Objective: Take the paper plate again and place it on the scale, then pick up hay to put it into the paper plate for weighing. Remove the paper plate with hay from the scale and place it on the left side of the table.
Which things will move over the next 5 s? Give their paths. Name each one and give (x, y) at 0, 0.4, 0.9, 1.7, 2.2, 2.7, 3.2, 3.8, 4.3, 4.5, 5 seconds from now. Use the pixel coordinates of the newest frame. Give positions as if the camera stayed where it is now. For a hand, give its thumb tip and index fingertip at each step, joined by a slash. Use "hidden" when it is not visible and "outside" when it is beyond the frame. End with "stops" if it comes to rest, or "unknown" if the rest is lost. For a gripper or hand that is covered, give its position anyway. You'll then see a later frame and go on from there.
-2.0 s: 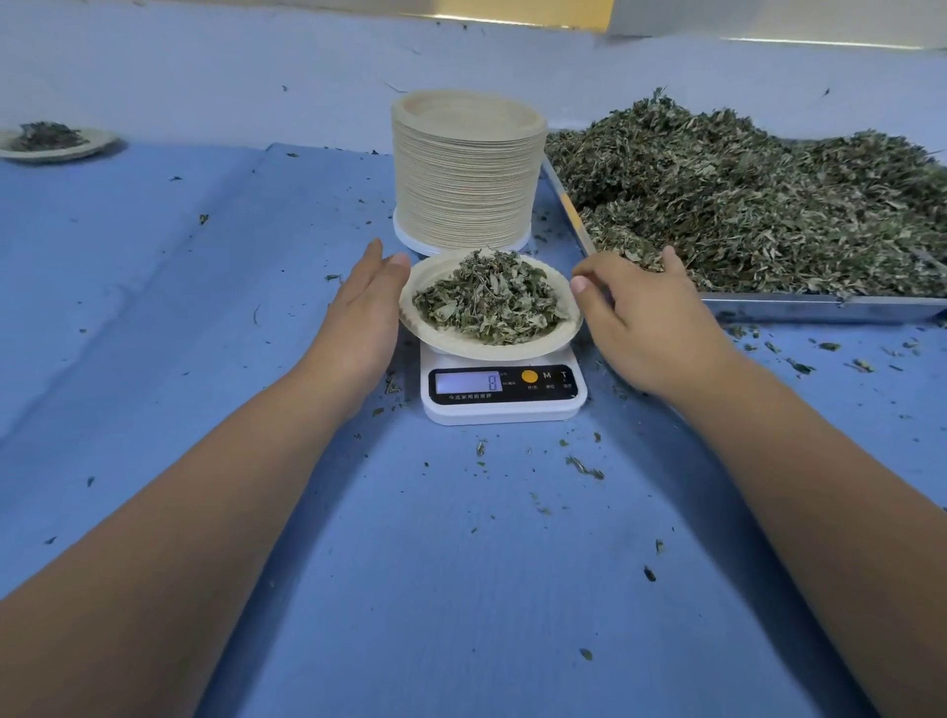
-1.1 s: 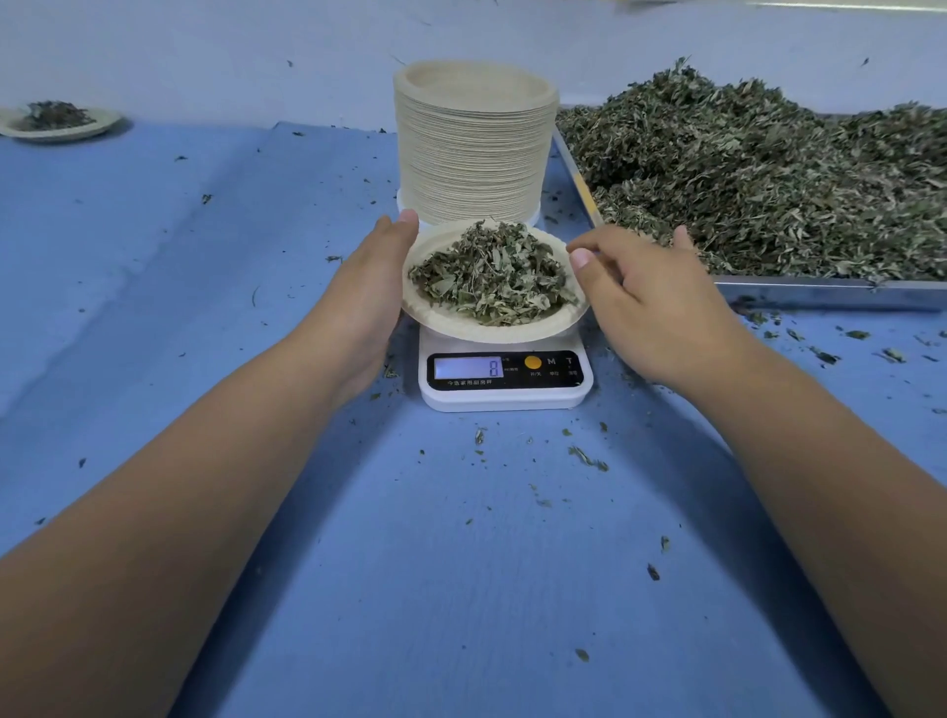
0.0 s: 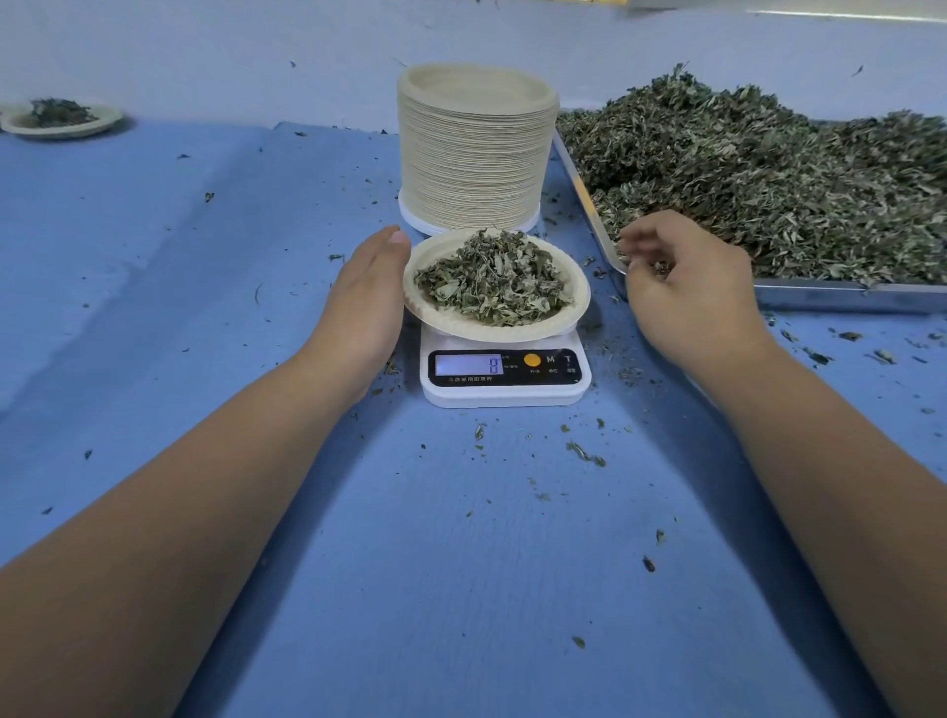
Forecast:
paper plate with hay: (496, 286) (496, 286) (494, 286) (124, 253) (13, 212) outside outside (3, 154) stops
left hand: (401, 239)/(402, 246) (395, 240)/(415, 250) (401, 234)/(433, 232) outside outside outside outside outside (203, 232)/(196, 191) (350, 181)/(347, 130) (486, 115)/(507, 92)
right hand: (644, 265)/(623, 237) (543, 230)/(536, 213) (542, 223)/(578, 249) (207, 247)/(202, 219) (76, 208)/(69, 190) outside outside (14, 272)/(3, 259) (216, 205)/(198, 223) (454, 231)/(386, 171) (652, 238)/(658, 273)

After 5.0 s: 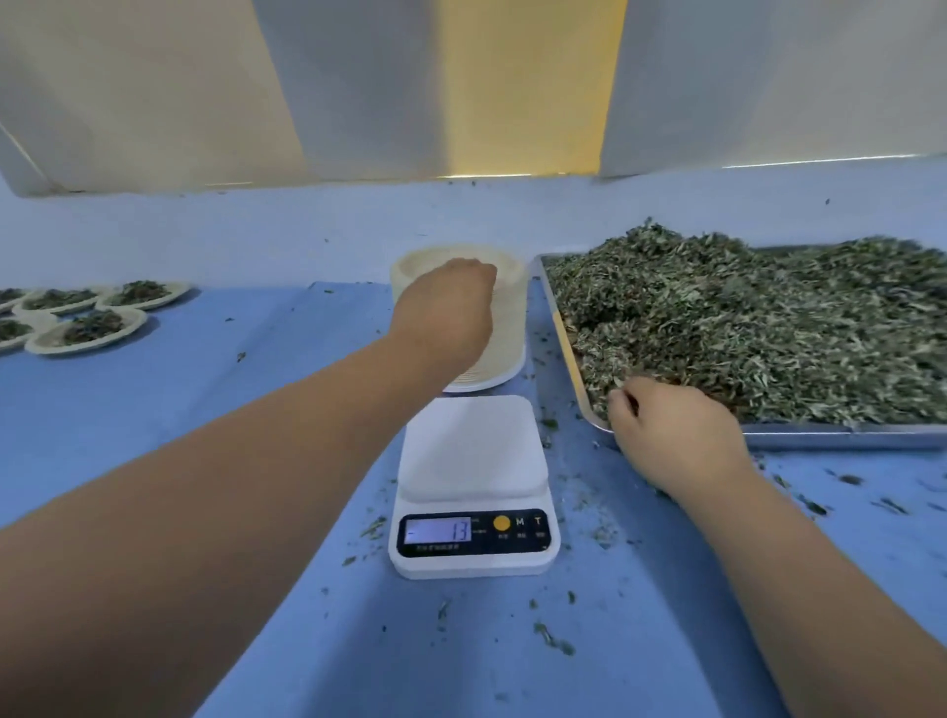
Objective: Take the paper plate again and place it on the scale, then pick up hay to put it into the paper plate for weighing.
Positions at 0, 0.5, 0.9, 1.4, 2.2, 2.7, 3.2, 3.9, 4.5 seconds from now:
paper plate: hidden hidden hidden (483, 255) (490, 288) (466, 406) (463, 432) stops
left hand: (457, 294)/(477, 272) (443, 296)/(464, 294) (452, 292)/(496, 259) (446, 282)/(469, 256) (404, 303)/(431, 296) (388, 406)/(408, 389) (390, 423)/(395, 401) (348, 449)/(377, 408) (365, 436)/(383, 409)
right hand: (619, 388)/(633, 418) (622, 384)/(621, 410) (620, 390)/(619, 415) (618, 390)/(610, 411) (614, 376)/(619, 345) (555, 404)/(542, 383) (565, 418)/(542, 389) (582, 408)/(559, 380) (586, 403)/(617, 433)

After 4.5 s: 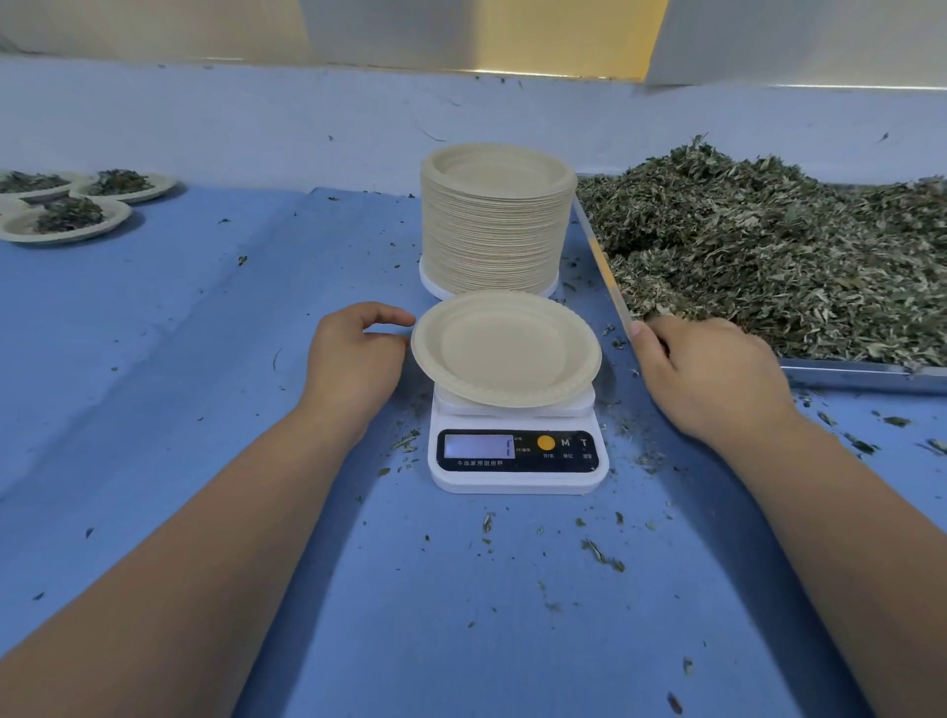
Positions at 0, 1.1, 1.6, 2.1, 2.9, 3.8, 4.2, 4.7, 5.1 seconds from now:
paper plate: (506, 348) (506, 348) (506, 348) (506, 348) (506, 348) (506, 348) (506, 348) (507, 347) (439, 332)
handful of hay: hidden hidden (680, 274) (596, 166) (503, 342) (506, 344) (506, 344) (505, 343) (435, 330)
left hand: (393, 348)/(414, 320) (402, 340)/(414, 312) (395, 344)/(414, 322) (390, 344)/(414, 323) (391, 346)/(420, 319) (393, 345)/(424, 331) (396, 348)/(426, 331) (423, 296)/(447, 304) (361, 278)/(381, 290)
right hand: (638, 327)/(663, 362) (647, 259)/(682, 298) (661, 257)/(680, 295) (585, 119)/(603, 178) (465, 227)/(494, 280) (636, 300)/(642, 321) (622, 315)/(653, 356) (588, 310)/(592, 317) (493, 336)/(513, 339)

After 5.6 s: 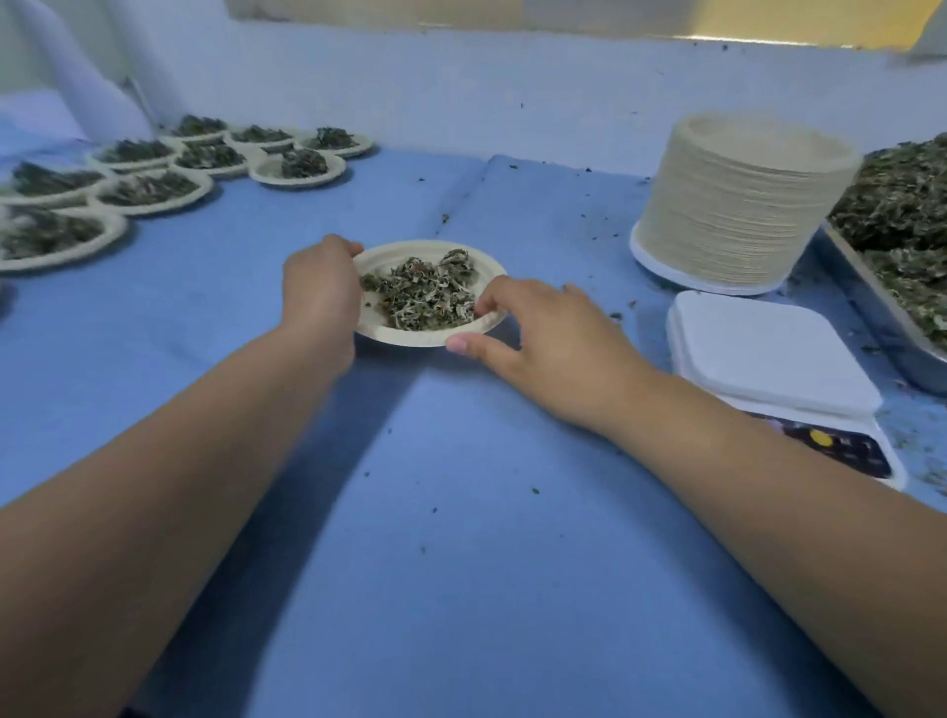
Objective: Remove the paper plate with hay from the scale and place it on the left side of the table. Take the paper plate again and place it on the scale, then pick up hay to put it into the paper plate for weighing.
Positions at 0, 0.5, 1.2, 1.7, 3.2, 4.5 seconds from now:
paper plate: (428, 293) (294, 249) (254, 205) (265, 202) stops
handful of hay: (425, 290) (290, 246) (249, 202) (258, 199) stops
left hand: (341, 252)/(369, 244) (213, 275)/(231, 269) (235, 266)/(243, 262) (274, 304)/(273, 322) (777, 168)/(781, 181) (814, 144)/(830, 145)
right hand: (452, 335)/(480, 317) (290, 272)/(329, 259) (241, 223)/(285, 209) (302, 272)/(320, 251) (914, 315)/(944, 366) (914, 315)/(942, 362)

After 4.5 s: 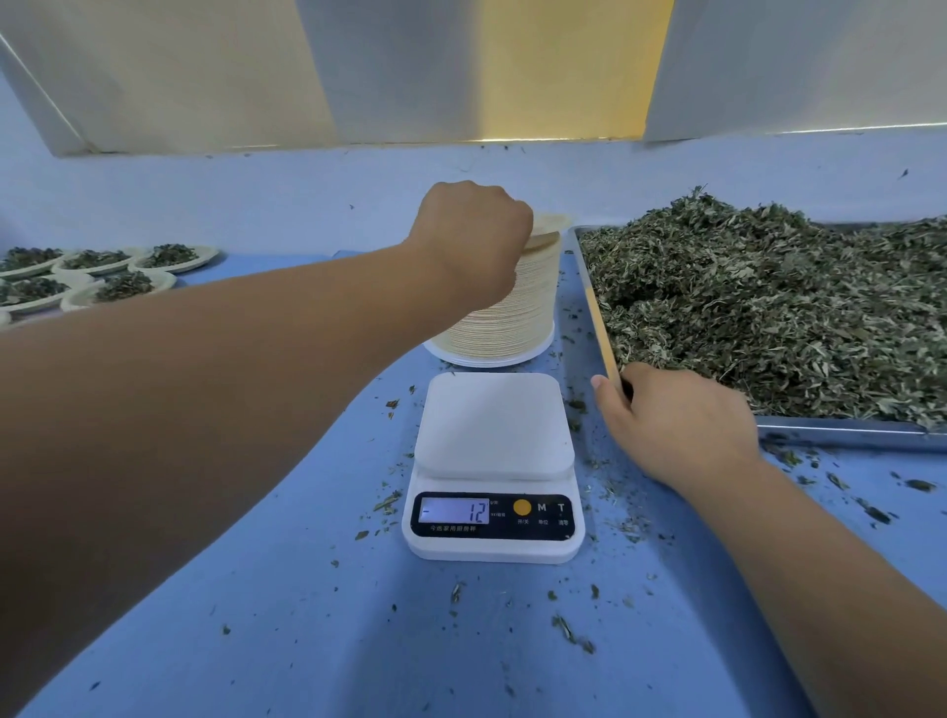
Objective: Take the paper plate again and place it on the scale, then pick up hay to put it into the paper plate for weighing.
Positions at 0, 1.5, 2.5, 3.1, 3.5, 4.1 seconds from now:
paper plate: (530, 227) (495, 415) (495, 415) (502, 413) (499, 411) (493, 415)
left hand: (482, 244)/(490, 244) (377, 401)/(395, 373) (388, 387)/(425, 384) (425, 392)/(430, 363) (417, 404)/(428, 355) (554, 514)/(562, 508)
right hand: (603, 370)/(639, 406) (601, 381)/(647, 413) (603, 386)/(637, 373) (613, 338)/(622, 353) (616, 346)/(646, 382) (621, 359)/(629, 378)

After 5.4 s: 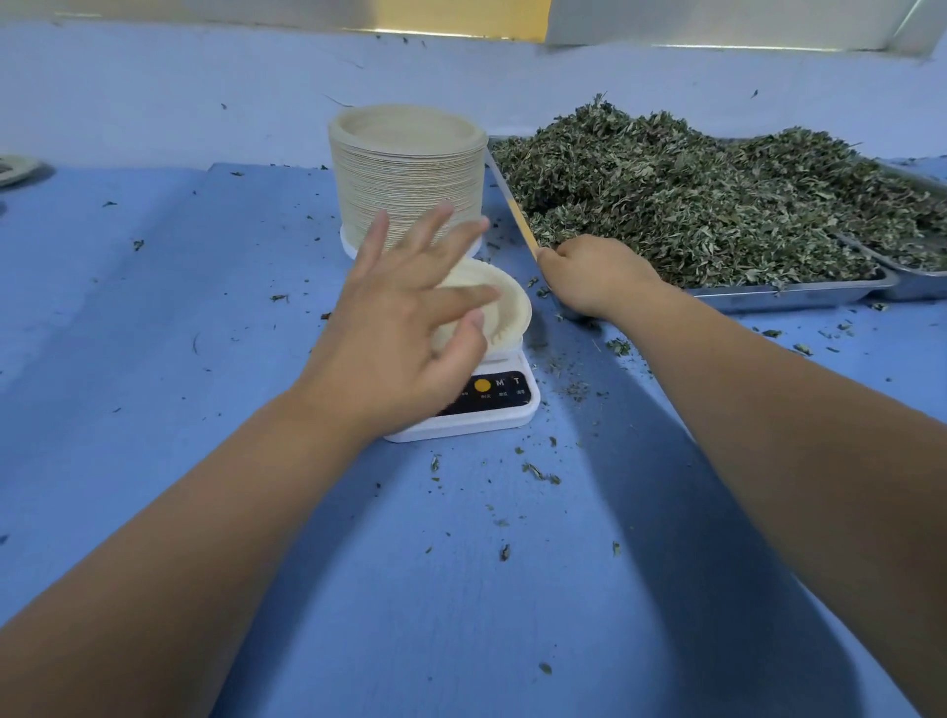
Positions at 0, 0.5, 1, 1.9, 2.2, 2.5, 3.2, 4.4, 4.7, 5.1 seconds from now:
handful of hay: hidden hidden (572, 268) (410, 304) (425, 307) (437, 307) (423, 306) (437, 306) stops
left hand: (469, 310)/(494, 300) (303, 264)/(328, 240) (300, 268)/(338, 254) (319, 267)/(352, 258) (357, 267)/(388, 249) (382, 281)/(418, 259) (332, 265)/(370, 254) (341, 266)/(376, 263) (341, 266)/(376, 261) (356, 271)/(392, 265)
right hand: (546, 245)/(569, 285) (524, 257)/(549, 281) (551, 228)/(585, 265) (375, 265)/(392, 282) (440, 271)/(417, 274) (437, 257)/(436, 268) (392, 283)/(391, 239) (564, 237)/(584, 216) (490, 240)/(487, 226) (443, 256)/(435, 253)

